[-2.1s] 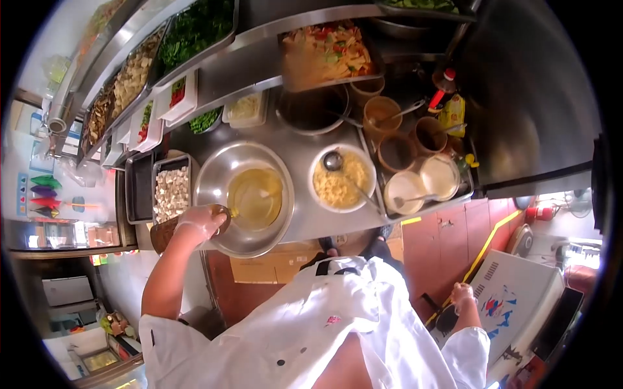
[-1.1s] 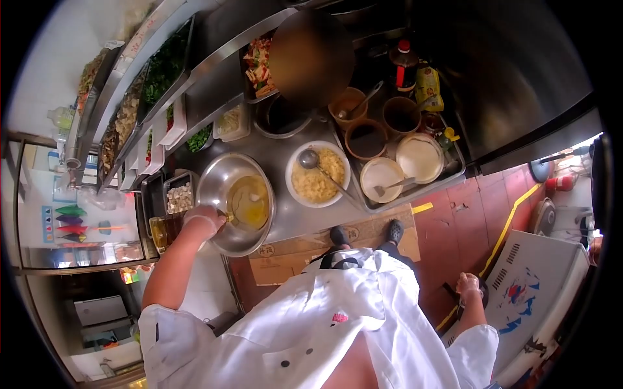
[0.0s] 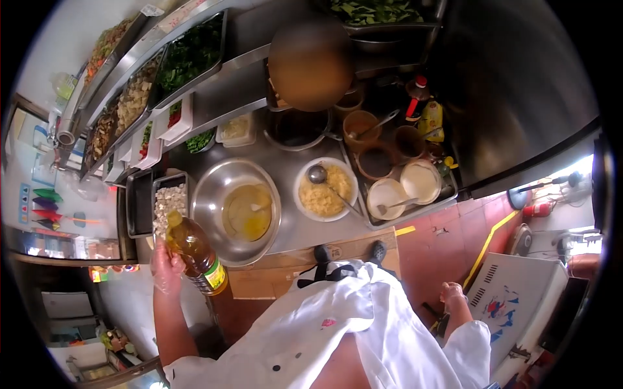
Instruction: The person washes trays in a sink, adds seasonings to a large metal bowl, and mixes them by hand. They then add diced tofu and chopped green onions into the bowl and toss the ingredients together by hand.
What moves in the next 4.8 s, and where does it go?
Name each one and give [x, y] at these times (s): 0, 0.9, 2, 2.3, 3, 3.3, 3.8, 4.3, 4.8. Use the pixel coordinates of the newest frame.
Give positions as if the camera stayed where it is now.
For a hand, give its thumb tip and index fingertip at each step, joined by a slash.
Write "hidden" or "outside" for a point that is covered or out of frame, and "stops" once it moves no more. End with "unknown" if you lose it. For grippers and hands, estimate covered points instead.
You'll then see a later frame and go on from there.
cooking oil bottle: [198, 255] [399, 68] [380, 99] stops
left hand: [158, 238]/[169, 250] [407, 74]/[400, 72] [256, 242]/[242, 235] [198, 275]/[197, 274] [236, 324]/[236, 321] [237, 337]/[238, 339] [240, 322]/[239, 322] [223, 259]/[229, 260] [212, 254]/[218, 254]
right hand: [444, 284]/[443, 286] [440, 323]/[438, 322] [412, 220]/[409, 215] [312, 230]/[312, 226] [231, 220]/[238, 203] [222, 238]/[222, 218] [245, 220]/[241, 208] [236, 238]/[231, 228] [239, 215]/[240, 203]

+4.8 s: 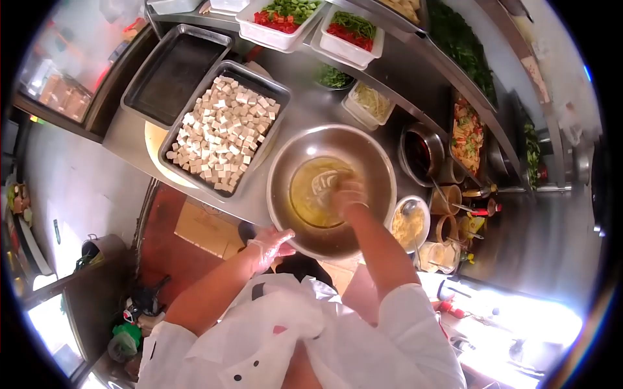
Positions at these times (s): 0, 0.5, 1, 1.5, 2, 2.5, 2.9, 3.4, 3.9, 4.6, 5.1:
left hand: [292, 230]/[291, 230] [292, 228]/[292, 227] [292, 227]/[293, 231] [292, 229]/[294, 233] [294, 232]/[293, 240] [297, 231]/[293, 238] [289, 219]/[284, 228] [291, 216]/[286, 227] [290, 219]/[285, 230] [290, 222]/[285, 234] [294, 231]/[288, 244]
right hand: [335, 198]/[339, 183] [328, 216]/[332, 201] [313, 212]/[311, 200] [299, 191]/[299, 188] [325, 190]/[333, 173] [311, 183]/[310, 169] [295, 169]/[294, 154] [290, 165]/[289, 150] [291, 164]/[291, 149] [296, 171]/[297, 157] [312, 184]/[314, 170]

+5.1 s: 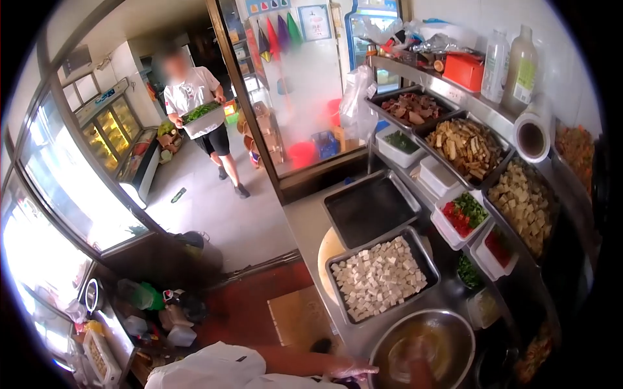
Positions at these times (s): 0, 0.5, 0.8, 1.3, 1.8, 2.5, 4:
left hand: [378, 370]/[366, 375] [376, 369]/[367, 376] [375, 367]/[371, 374] [378, 367]/[372, 370] [380, 367]/[374, 371] [380, 366]/[373, 370] [376, 364]/[373, 363]
right hand: [409, 349]/[417, 341] [422, 348]/[430, 341] [391, 354]/[397, 345] [411, 339]/[423, 331] [423, 350]/[434, 341] [421, 350]/[436, 340] [419, 367]/[410, 367]

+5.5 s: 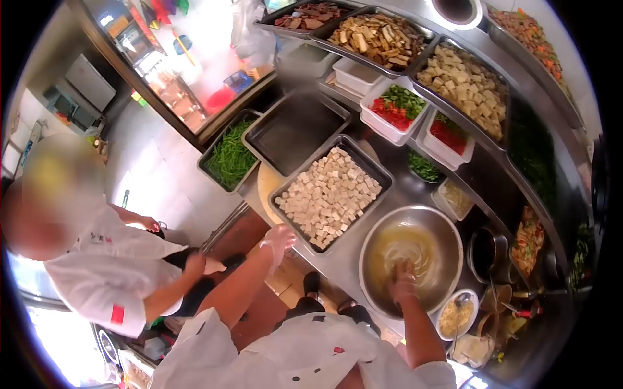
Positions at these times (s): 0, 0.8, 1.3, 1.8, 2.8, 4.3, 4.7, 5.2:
rectangular metal tray: [331, 194] [322, 209] [283, 287] [351, 287] [435, 255] [423, 269] [406, 270] [354, 233]
diced tofu: [328, 196] [322, 209] [274, 279] [324, 271] [418, 267] [410, 270] [406, 269] [415, 270]
left hand: [291, 230]/[291, 229] [293, 246]/[291, 252] [250, 320]/[253, 315] [300, 319]/[308, 294] [466, 260]/[461, 245] [393, 300]/[408, 277] [349, 302]/[369, 278] [296, 245]/[294, 225]
right hand: [390, 279]/[401, 261] [409, 283]/[416, 273] [408, 281]/[412, 276] [426, 266]/[422, 267] [404, 264]/[399, 266] [403, 272]/[404, 267] [399, 272]/[400, 268] [401, 289]/[407, 281]

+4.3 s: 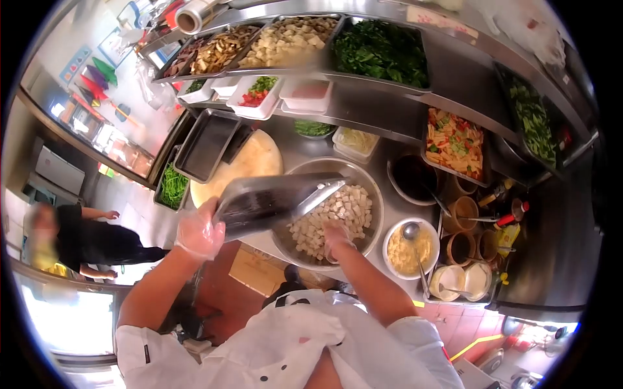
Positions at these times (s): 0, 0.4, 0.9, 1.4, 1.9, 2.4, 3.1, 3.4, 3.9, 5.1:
rectangular metal tray: [277, 202] [259, 210] [230, 201] [241, 253] [253, 295] [239, 298] [238, 283] [239, 291] [230, 291] [240, 319]
diced tofu: [331, 222] [331, 223] [327, 218] [321, 219] [324, 225] [322, 227] [323, 232] [321, 222] stops
left hand: [218, 224]/[218, 201] [206, 239]/[201, 212] [189, 219]/[186, 205] [220, 290]/[215, 282] [256, 342]/[261, 334] [244, 339]/[249, 334] [247, 325]/[251, 321] [246, 335]/[245, 325] [242, 331]/[244, 325] [254, 361]/[255, 357]
right hand: [322, 226]/[326, 222] [322, 227]/[327, 225] [317, 240]/[324, 231] [320, 216]/[319, 221] [307, 224]/[307, 228] [329, 220]/[325, 223] [314, 210]/[308, 220] [326, 214]/[323, 219] [303, 243]/[308, 222] [337, 187]/[332, 188]

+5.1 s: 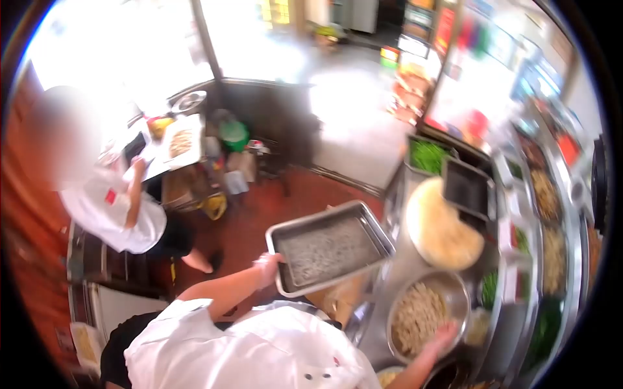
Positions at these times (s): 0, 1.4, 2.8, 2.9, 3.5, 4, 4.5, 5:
rectangular metal tray: [330, 248] [197, 232] [93, 191] [87, 203] [81, 229] [86, 230] [89, 225] [89, 233]
left hand: [280, 259]/[282, 258] [201, 269]/[205, 270] [98, 204]/[99, 206] [93, 215]/[94, 215] [84, 240]/[85, 239] [90, 241]/[91, 242] [92, 238]/[94, 240] [90, 248]/[92, 251]
right hand: [454, 327]/[452, 323] [232, 119]/[239, 125] [160, 100]/[160, 102] [153, 105]/[152, 108] [106, 127]/[105, 131] [106, 125]/[106, 128] [105, 127]/[103, 130] [99, 132]/[97, 136]

